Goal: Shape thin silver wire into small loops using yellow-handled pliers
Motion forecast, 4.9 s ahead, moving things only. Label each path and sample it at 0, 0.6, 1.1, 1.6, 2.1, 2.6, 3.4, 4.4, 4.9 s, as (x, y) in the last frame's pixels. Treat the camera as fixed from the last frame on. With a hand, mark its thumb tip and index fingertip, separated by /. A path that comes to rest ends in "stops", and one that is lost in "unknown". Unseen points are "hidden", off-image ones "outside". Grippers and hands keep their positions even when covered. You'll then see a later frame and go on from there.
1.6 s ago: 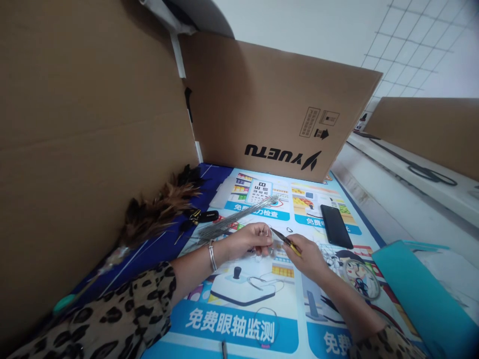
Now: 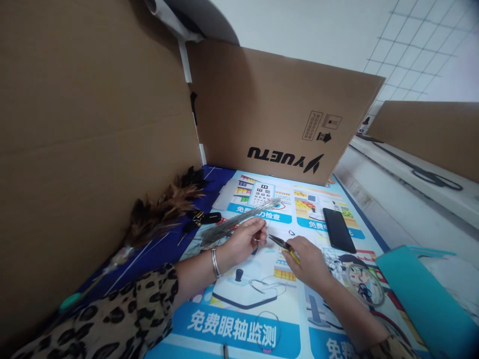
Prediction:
right hand: (287, 253)/(286, 245) (290, 248)/(289, 241) (288, 249)/(288, 243) (290, 247)/(290, 244) (288, 249)/(288, 247) (287, 250)/(286, 248) (290, 249)/(289, 247) (282, 254)/(284, 256) (290, 251)/(292, 254)

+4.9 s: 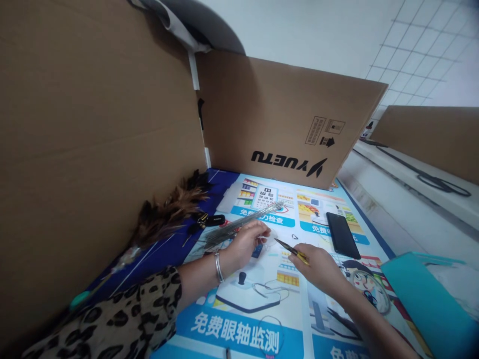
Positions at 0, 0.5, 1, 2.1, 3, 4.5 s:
yellow-handled pliers: (292, 250) (305, 252) (310, 251) (299, 247) (290, 252) (289, 253)
left hand: (266, 228)/(266, 231) (272, 230)/(271, 237) (276, 237)/(279, 240) (273, 232)/(273, 237) stops
right hand: (293, 255)/(295, 258) (308, 259)/(312, 260) (312, 257)/(315, 257) (298, 253)/(299, 257) (289, 259)/(289, 263) (289, 258)/(290, 264)

